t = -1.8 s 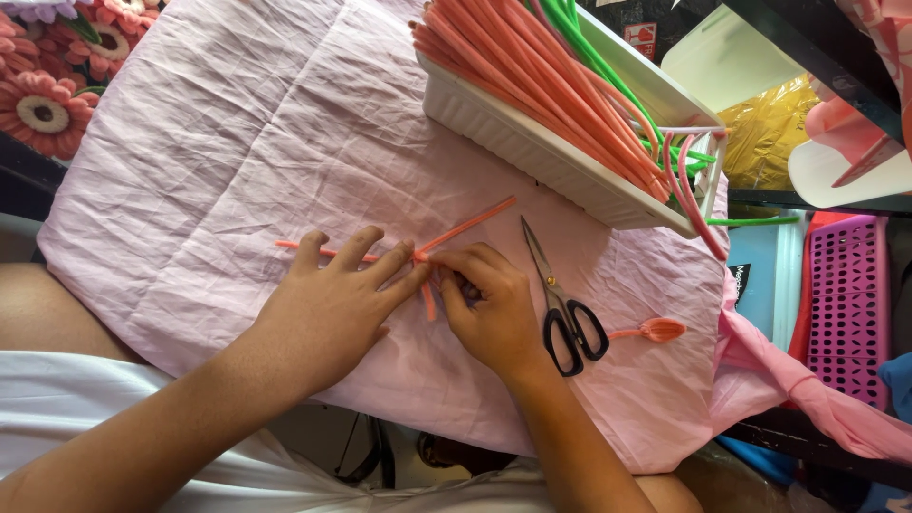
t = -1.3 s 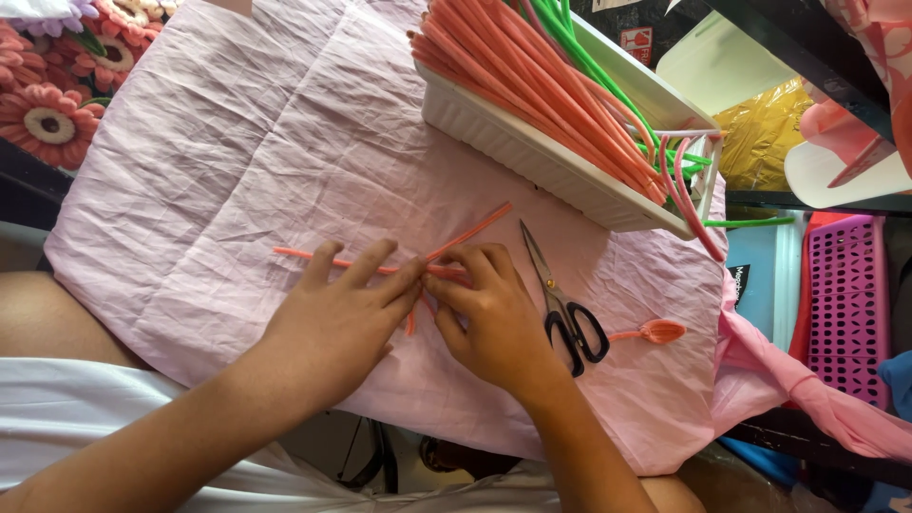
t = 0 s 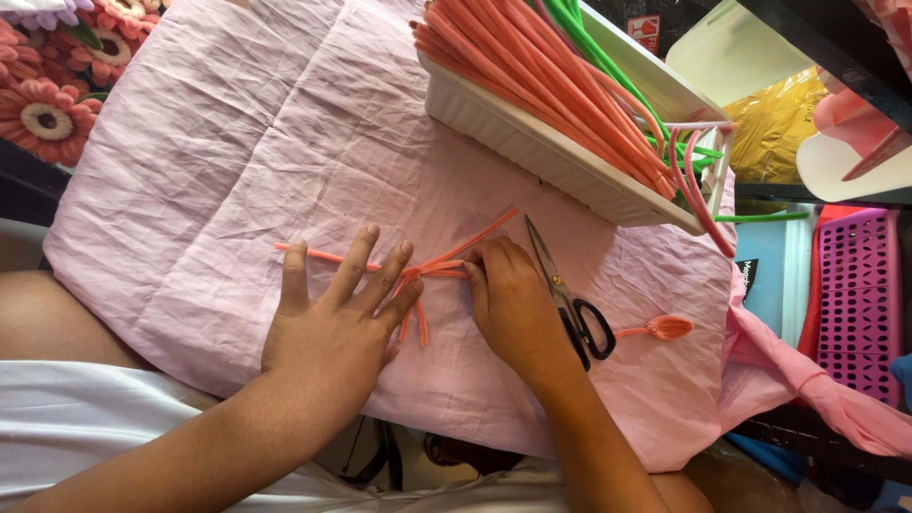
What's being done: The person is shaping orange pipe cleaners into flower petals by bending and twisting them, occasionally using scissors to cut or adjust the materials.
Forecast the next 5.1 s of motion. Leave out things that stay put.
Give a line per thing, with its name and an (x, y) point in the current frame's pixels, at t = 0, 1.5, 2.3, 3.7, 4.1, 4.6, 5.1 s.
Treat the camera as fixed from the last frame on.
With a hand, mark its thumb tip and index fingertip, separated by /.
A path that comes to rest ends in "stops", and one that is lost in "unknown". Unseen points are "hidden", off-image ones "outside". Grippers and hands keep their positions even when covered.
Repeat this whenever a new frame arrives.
left hand: (396, 344)/(415, 279) (386, 291)/(390, 299) (379, 278)/(385, 294) (390, 276)/(392, 291) (397, 272)/(398, 279) (399, 286)/(389, 273) (384, 281)/(380, 286)
right hand: (470, 265)/(470, 268) (435, 296)/(424, 280) (416, 302)/(422, 307) (446, 328)/(446, 271) (454, 305)/(430, 267) (441, 300)/(418, 270) (441, 305)/(410, 275)

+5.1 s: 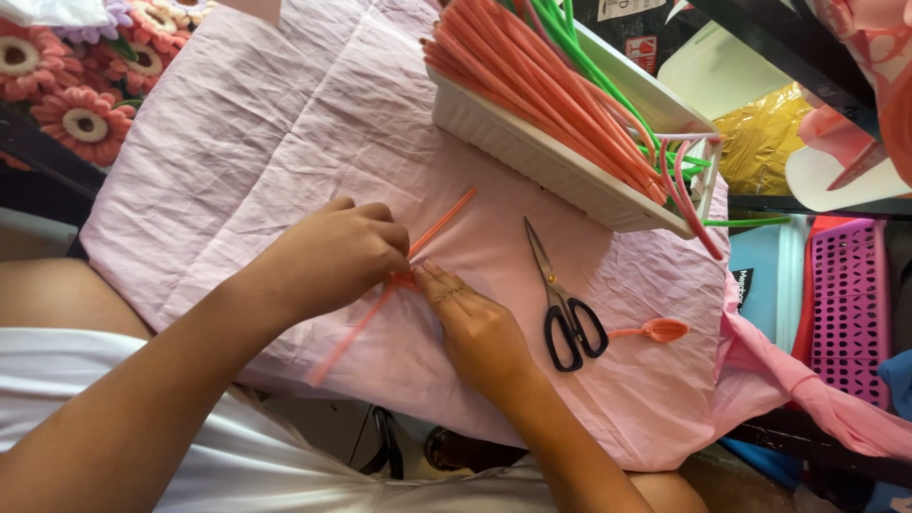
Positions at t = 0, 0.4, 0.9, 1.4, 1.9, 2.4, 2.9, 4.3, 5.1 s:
orange pipe cleaner petal: (406, 276) (415, 277) (417, 274) (426, 277) (428, 277) (424, 276) (425, 270) (430, 289) (432, 285)
left hand: (391, 277)/(388, 282) (397, 276)/(391, 286) (396, 327)/(406, 282) (415, 345)/(417, 265) (413, 353)/(415, 265) (425, 350)/(417, 263) (437, 343)/(415, 247) (442, 352)/(425, 255) (440, 345)/(428, 251)
right hand: (445, 299)/(416, 270) (419, 309)/(417, 271) (425, 306)/(413, 285) (435, 311)/(433, 289) (451, 291)/(441, 291) (440, 283)/(425, 256) (444, 265)/(429, 254) (452, 296)/(443, 289) (456, 296)/(440, 297)

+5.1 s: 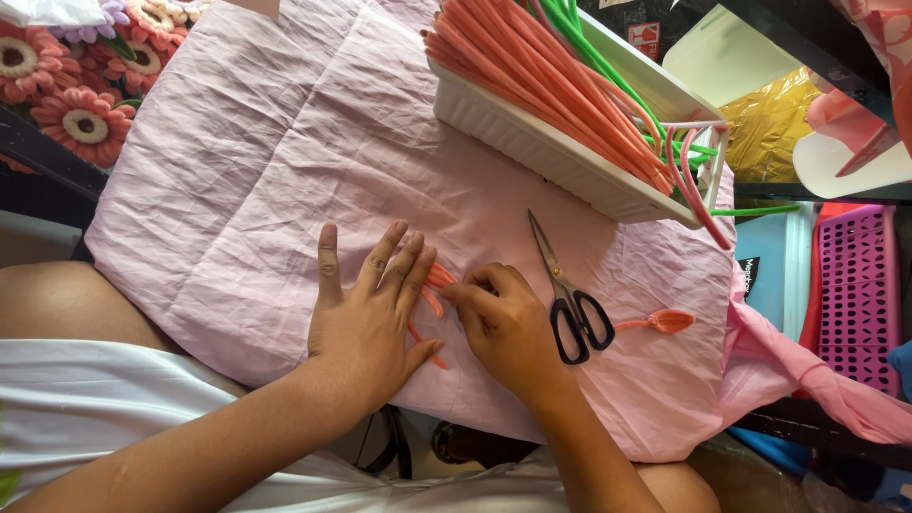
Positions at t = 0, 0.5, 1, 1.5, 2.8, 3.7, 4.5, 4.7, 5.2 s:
left hand: (445, 341)/(431, 246) (448, 343)/(446, 258) (460, 361)/(443, 255) (460, 364)/(443, 257) (461, 375)/(449, 262) stops
right hand: (460, 291)/(444, 293) (449, 313)/(445, 289) (440, 298)/(439, 290) (452, 292)/(441, 285) (459, 310)/(458, 312) (454, 304)/(459, 308) (446, 302)/(451, 292) stops

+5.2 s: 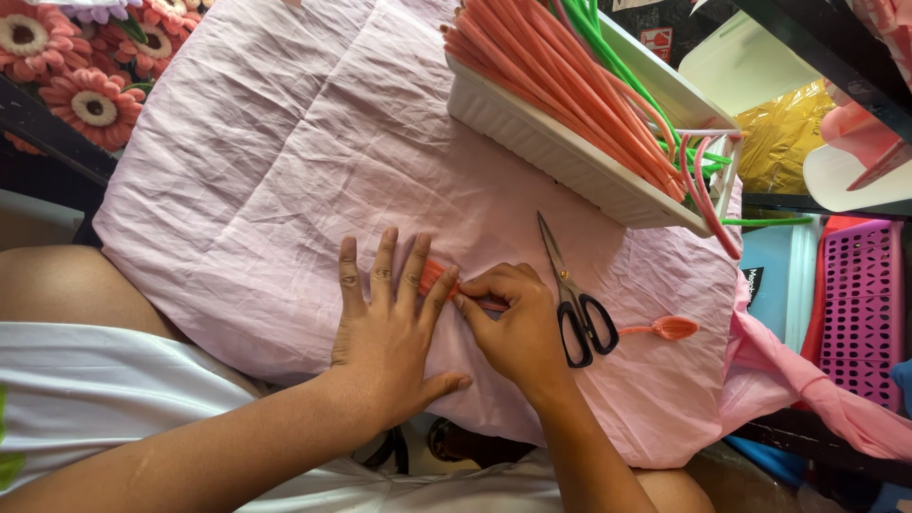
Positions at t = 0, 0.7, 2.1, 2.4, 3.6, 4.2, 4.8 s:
orange pipe cleaner petal: (439, 282) (440, 281) (468, 265) (448, 262) (443, 270) (434, 265) (445, 266)
left hand: (474, 378)/(457, 265) (408, 265)/(383, 187) (354, 322)/(370, 324) (422, 269)/(419, 257) (436, 335)/(458, 254) (441, 333)/(454, 252) (437, 334)/(447, 238)
right hand: (455, 295)/(456, 295) (473, 301)/(469, 296) (494, 277)/(498, 277) (473, 269)/(475, 272) (471, 278)/(467, 266) (451, 289)/(459, 278) (450, 284)/(482, 258)

